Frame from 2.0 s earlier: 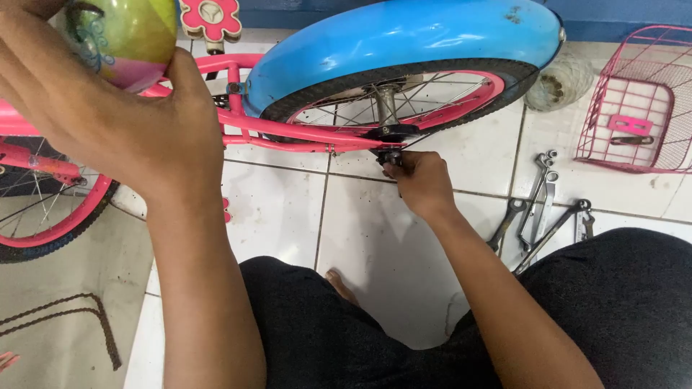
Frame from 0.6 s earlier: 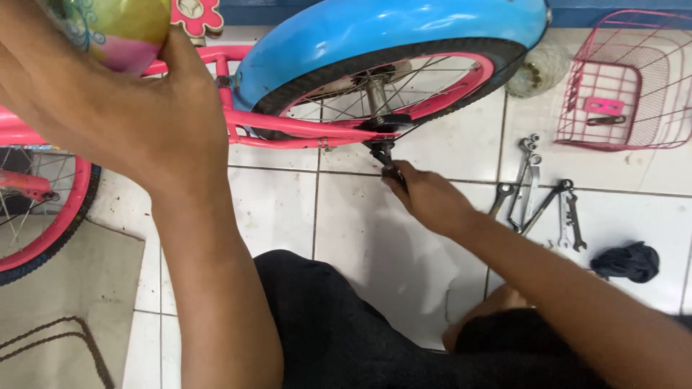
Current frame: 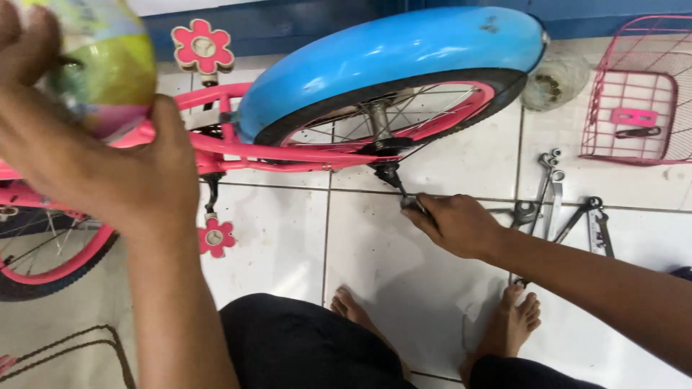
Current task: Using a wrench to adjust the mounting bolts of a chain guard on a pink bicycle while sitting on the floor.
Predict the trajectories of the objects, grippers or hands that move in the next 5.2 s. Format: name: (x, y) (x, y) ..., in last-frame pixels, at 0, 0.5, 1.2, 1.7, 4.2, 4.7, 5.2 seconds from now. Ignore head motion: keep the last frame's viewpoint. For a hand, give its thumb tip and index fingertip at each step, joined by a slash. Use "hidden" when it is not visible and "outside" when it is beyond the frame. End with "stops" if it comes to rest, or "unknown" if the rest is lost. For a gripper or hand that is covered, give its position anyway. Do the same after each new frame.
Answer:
offset ring wrench: (470, 209) (458, 199) (470, 176) (462, 194) (438, 190) (428, 196) (436, 196)
left hand: (142, 107)/(45, 25) (134, 100)/(126, 130) (136, 78)/(105, 114) unknown
right hand: (409, 217)/(423, 216) (392, 193)/(406, 198) (419, 186)/(409, 167) (408, 178)/(420, 196) (410, 179)/(420, 197) (408, 164)/(417, 185) (419, 179)/(431, 200)

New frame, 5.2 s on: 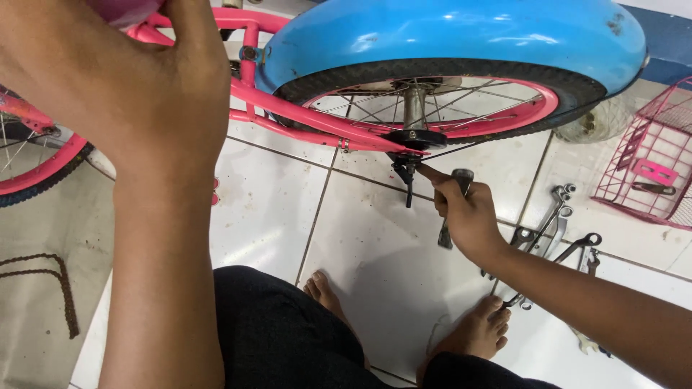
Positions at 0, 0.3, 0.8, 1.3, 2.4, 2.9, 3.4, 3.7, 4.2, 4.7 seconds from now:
offset ring wrench: (453, 207) (439, 211) (442, 212) (448, 199) (454, 205) (433, 227) (406, 191) (404, 184) (410, 179) (417, 180)
pink child's bicycle with blue fender: hidden (244, 88) (245, 91) (241, 92) (236, 109) (229, 106) (234, 97) (232, 96) (235, 91) (238, 87)
right hand: (440, 184)/(447, 210) (432, 179)/(419, 184) (430, 178)/(425, 187) (414, 162)/(450, 187) (403, 163)/(414, 182) (411, 217)/(417, 213) (402, 188)/(398, 212) (387, 179)/(410, 205) (405, 176)/(386, 187) (418, 162)/(412, 196)

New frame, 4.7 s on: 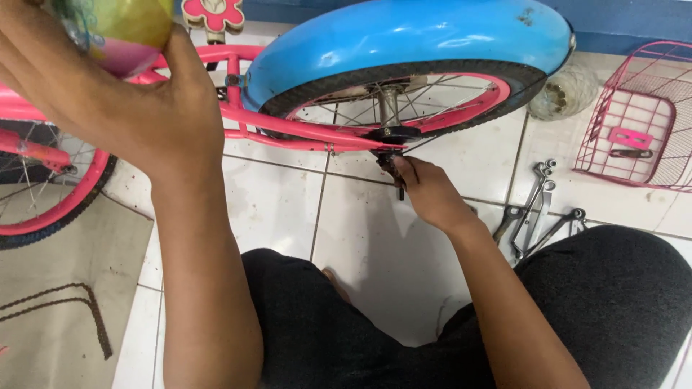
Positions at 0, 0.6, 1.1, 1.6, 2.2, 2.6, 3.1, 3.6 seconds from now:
offset ring wrench: (400, 171) (469, 193) (459, 211) (458, 215) (445, 205) (470, 181) (433, 192) (392, 191)
left hand: (159, 21)/outside (163, 27)/outside (141, 23)/(120, 60) (146, 31)/(79, 5) (187, 34)/outside (172, 27)/outside (151, 19)/outside (145, 31)/(86, 13)
right hand: (398, 155)/(398, 186) (396, 164)/(400, 189) (387, 166)/(401, 194) (386, 165)/(405, 186) (396, 170)/(402, 194) (398, 173)/(407, 175) (397, 177)/(391, 184) (392, 169)/(380, 174)

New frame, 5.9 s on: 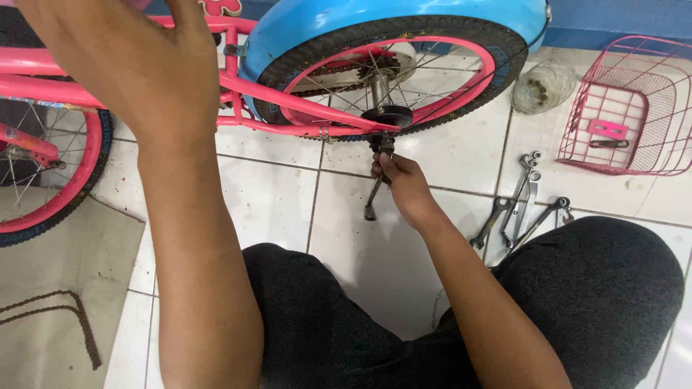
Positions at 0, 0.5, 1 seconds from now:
offset ring wrench: (377, 184) (380, 183) (397, 168)
right hand: (383, 154)/(373, 165) (383, 151)/(374, 161) (392, 157)/(388, 169)

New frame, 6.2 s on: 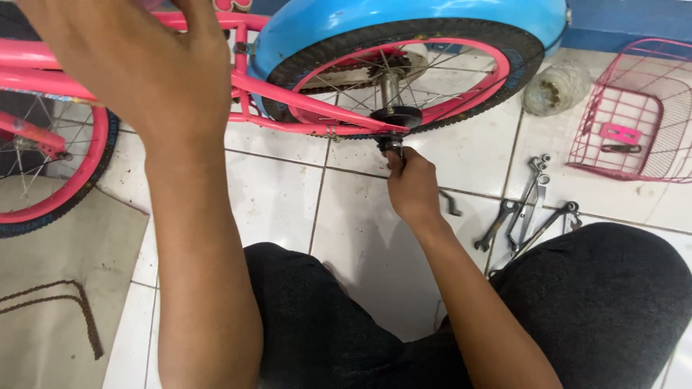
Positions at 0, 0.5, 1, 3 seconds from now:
offset ring wrench: (427, 182) (464, 159) (397, 188) (392, 166)
right hand: (394, 154)/(388, 160) (402, 153)/(405, 159) (390, 155)/(386, 177) (384, 163)/(383, 175)

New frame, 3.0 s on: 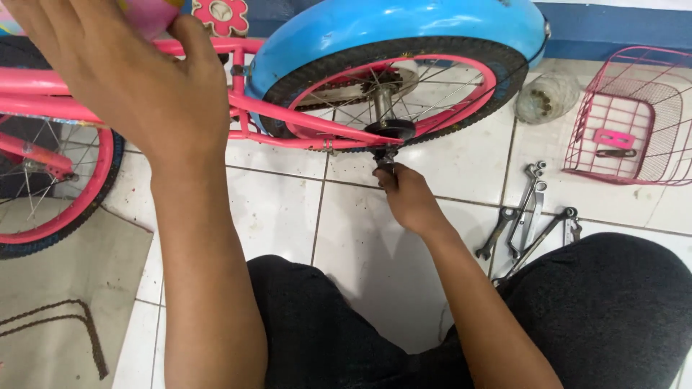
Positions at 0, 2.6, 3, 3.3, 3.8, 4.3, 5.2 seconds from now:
offset ring wrench: (389, 173) (404, 165) (413, 179) (406, 172) (403, 196) (392, 214) (382, 180)
pink child's bicycle with blue fender: (236, 104) hidden (228, 103) (219, 101) (224, 104) (221, 101) (216, 96)
right hand: (381, 170)/(381, 182) (392, 152)/(388, 168) (391, 150)/(394, 163) (387, 148)/(386, 155) (393, 182)/(402, 162) (399, 189)/(380, 193) (386, 166)/(373, 178)

